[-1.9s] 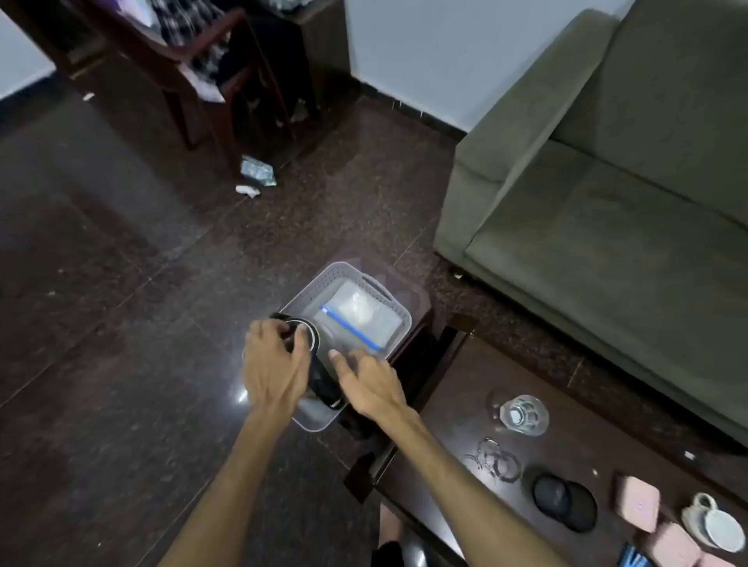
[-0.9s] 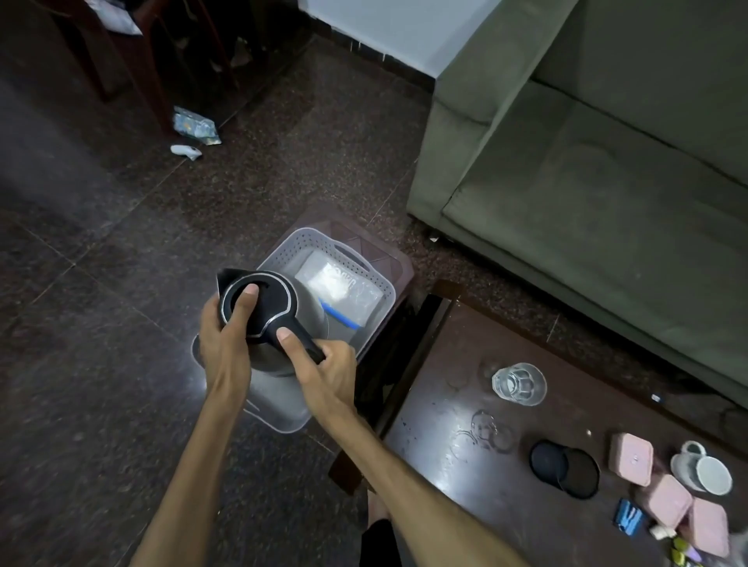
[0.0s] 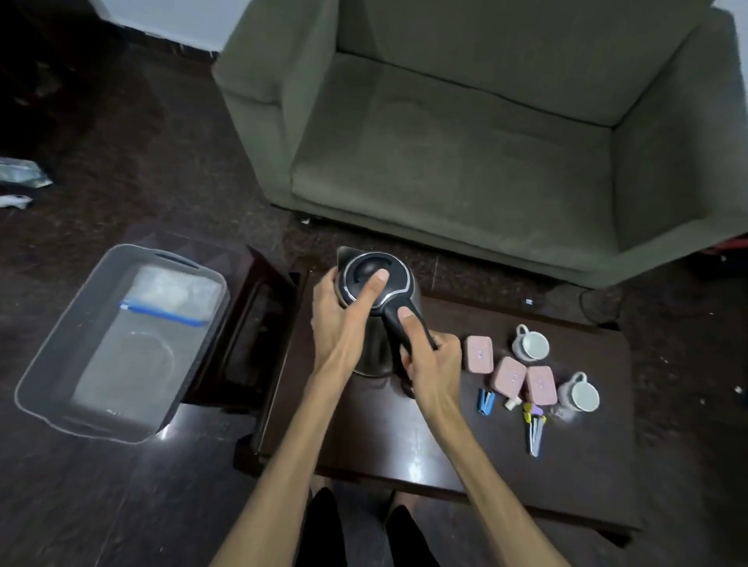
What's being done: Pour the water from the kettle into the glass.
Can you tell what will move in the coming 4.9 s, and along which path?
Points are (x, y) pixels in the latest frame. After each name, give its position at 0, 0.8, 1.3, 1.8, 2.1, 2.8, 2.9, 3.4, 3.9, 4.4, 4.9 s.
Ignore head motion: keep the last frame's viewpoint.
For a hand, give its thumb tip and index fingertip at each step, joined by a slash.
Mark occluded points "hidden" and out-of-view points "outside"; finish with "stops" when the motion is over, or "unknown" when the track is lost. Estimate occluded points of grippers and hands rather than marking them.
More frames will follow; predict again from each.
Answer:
steel kettle with black lid and handle: (376, 310) (441, 399) (387, 395) (375, 395) (376, 395) (379, 397) (378, 397) (378, 398) (380, 397) (388, 391) (367, 362)
left hand: (385, 270)/(359, 262) (456, 363)/(428, 358) (401, 329)/(388, 348) (393, 320)/(385, 346) (392, 316)/(386, 342) (394, 318)/(389, 344) (395, 318)/(389, 344) (395, 317)/(389, 343) (397, 320)/(391, 347) (397, 334)/(384, 347) (360, 326)/(338, 322)
right hand: (401, 310)/(410, 364) (474, 399)/(491, 454) (410, 361)/(397, 398) (397, 341)/(383, 376) (397, 334)/(383, 367) (398, 331)/(384, 364) (397, 331)/(384, 364) (398, 332)/(385, 365) (401, 339)/(391, 374) (410, 359)/(399, 405) (386, 361)/(389, 410)

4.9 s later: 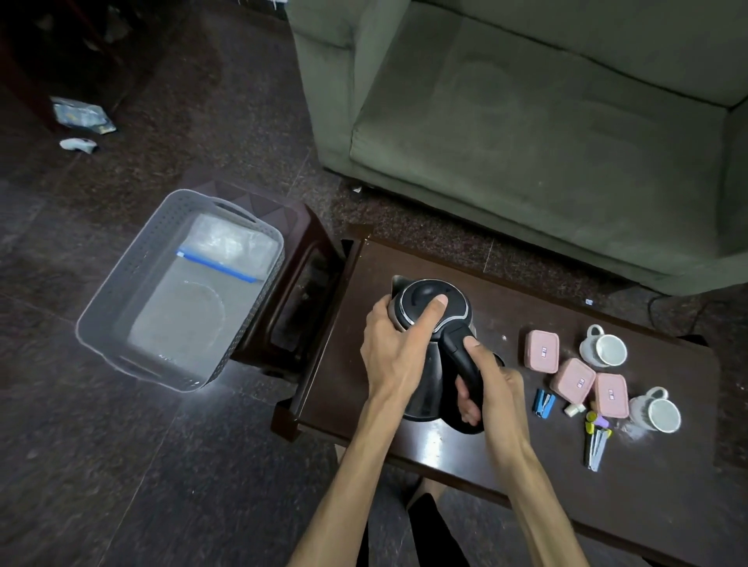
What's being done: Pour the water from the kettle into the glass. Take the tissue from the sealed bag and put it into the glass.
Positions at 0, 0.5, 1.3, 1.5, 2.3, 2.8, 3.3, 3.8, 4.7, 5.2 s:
steel kettle with black lid and handle: (432, 341) (256, 286) (143, 316) (148, 316) (141, 314) stops
clear zip bag with blue seal: (228, 249) (228, 249) (228, 249) (228, 249) (228, 249) (217, 244) (214, 225) (240, 218) (280, 248) (269, 244)
folded white tissue: (227, 243) (227, 243) (227, 243) (227, 243) (227, 243) (227, 243) (199, 228) (235, 222) (249, 227) (246, 237)
left hand: (442, 299)/(406, 293) (212, 245)/(200, 240) (89, 289)/(76, 285) (95, 297)/(80, 292) (179, 266)/(180, 251) (227, 261)/(216, 260) (217, 224)/(219, 230) (221, 229)/(222, 225) (239, 261)/(234, 251) (252, 266)/(252, 256)
right hand: (467, 343)/(463, 399) (262, 290)/(285, 346) (131, 309)/(168, 342) (127, 310)/(174, 345) (227, 277)/(231, 281) (236, 255)/(244, 252) (233, 242)/(244, 256) (267, 239)/(273, 226) (252, 261)/(259, 257) unknown

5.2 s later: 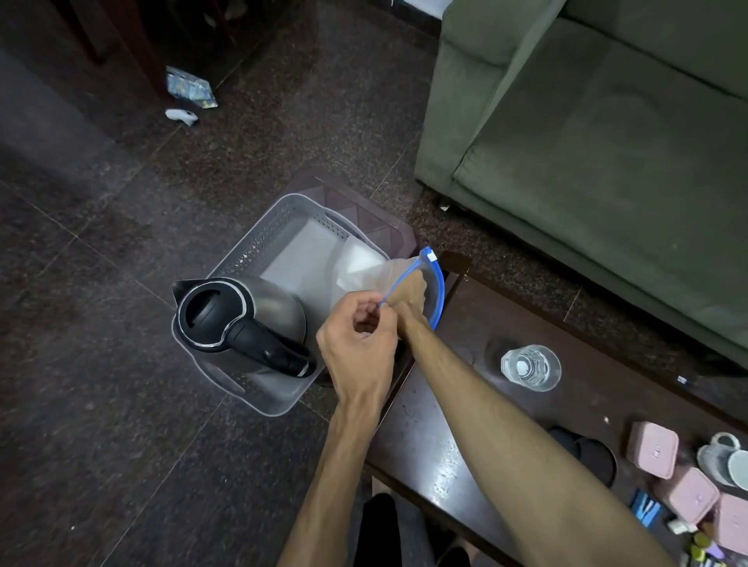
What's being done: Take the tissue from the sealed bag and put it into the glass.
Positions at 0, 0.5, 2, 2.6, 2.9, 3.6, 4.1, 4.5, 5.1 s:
clear zip bag with blue seal: (392, 281) (388, 279) (399, 295) (392, 296) (390, 293) (383, 294) (401, 281) (381, 295) (362, 280)
folded white tissue: (365, 266) (357, 273) (601, 426) (587, 472) (591, 473) (598, 472) stops
left hand: (382, 310)/(386, 300) (367, 302)/(367, 293) (414, 309)/(398, 294) (409, 314)/(394, 301) (403, 310)/(390, 298) (387, 306)/(379, 297) (392, 321)/(402, 312) (352, 349)/(367, 298) (338, 302)/(350, 306)

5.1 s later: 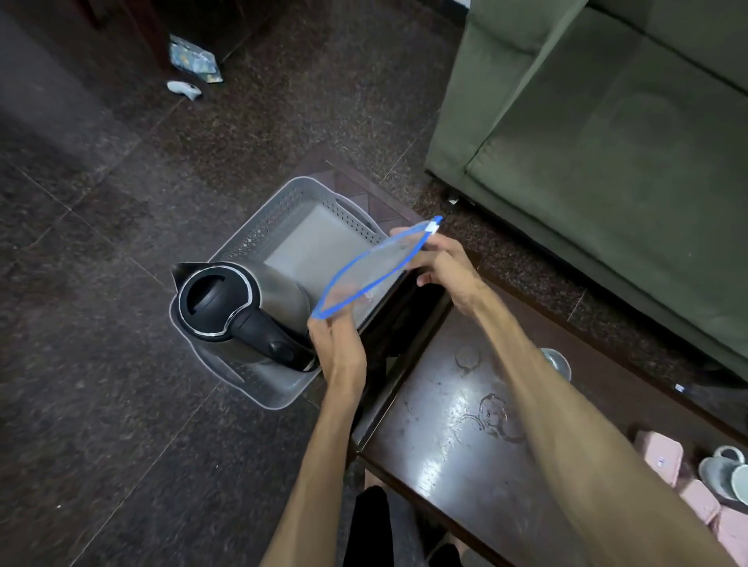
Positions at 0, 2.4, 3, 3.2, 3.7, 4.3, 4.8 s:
clear zip bag with blue seal: (372, 271) (310, 248) (311, 255) stops
right hand: (412, 266)/(392, 239) (338, 259)/(329, 239) (385, 257)/(376, 247) (416, 256)/(405, 251) (616, 395)/(603, 390) (609, 489)/(630, 494) (610, 467)/(606, 481)

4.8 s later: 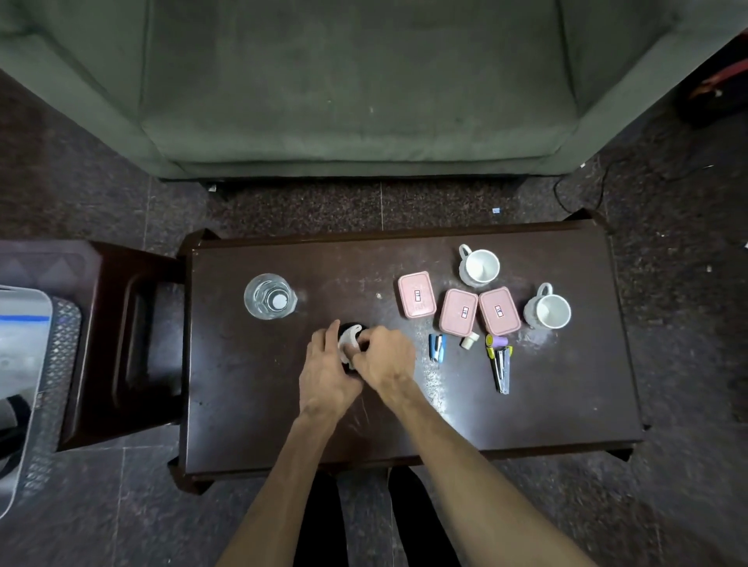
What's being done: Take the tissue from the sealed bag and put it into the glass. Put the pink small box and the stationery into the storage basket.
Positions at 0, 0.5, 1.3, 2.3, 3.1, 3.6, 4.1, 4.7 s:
folded white tissue: (349, 343) (339, 312) stops
black mesh cup: (352, 346) (342, 314) stops
small pink box: (416, 295) (416, 295) (415, 292) (98, 296) outside (31, 357) (2, 360) (24, 358)
small pink box: (458, 312) (457, 309) (453, 310) (173, 277) (8, 308) (30, 322) stops
left hand: (361, 371)/(335, 322) (362, 335)/(315, 296) (407, 306)/(405, 308) (75, 330)/(70, 330) outside (15, 379)/(22, 379) (2, 372)/outside (316, 318)/(325, 309)
right hand: (345, 338)/(358, 348) (463, 319)/(467, 316) (466, 307)/(469, 305) (175, 272)/(170, 266) outside (17, 302)/(20, 294) (31, 299)/(31, 300) (331, 285)/(324, 283)

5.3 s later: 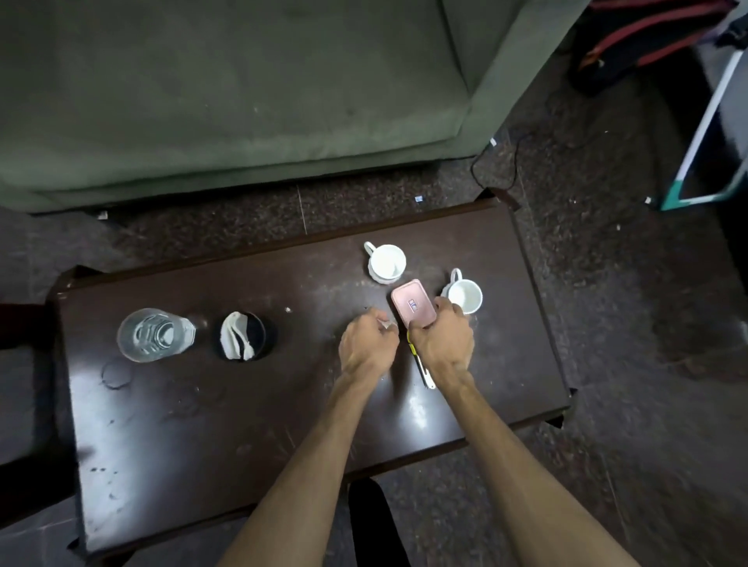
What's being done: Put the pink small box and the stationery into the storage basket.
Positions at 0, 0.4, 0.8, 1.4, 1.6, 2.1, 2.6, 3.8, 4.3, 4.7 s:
small pink box: (413, 303) (409, 298) (400, 314) (343, 322) (304, 322) outside outside outside stops
bunch of pens with yellow caps: (422, 367) (422, 367) (420, 360) (418, 348) (380, 340) outside outside outside outside outside
left hand: (390, 325)/(388, 321) (386, 355)/(390, 347) (402, 316)/(393, 311) (343, 320)/(323, 316) (294, 319)/(284, 310) outside outside outside outside outside
right hand: (417, 322)/(434, 305) (402, 318)/(426, 301) (393, 335)/(407, 308) (410, 362)/(425, 356) (366, 350)/(386, 345) outside outside outside outside outside

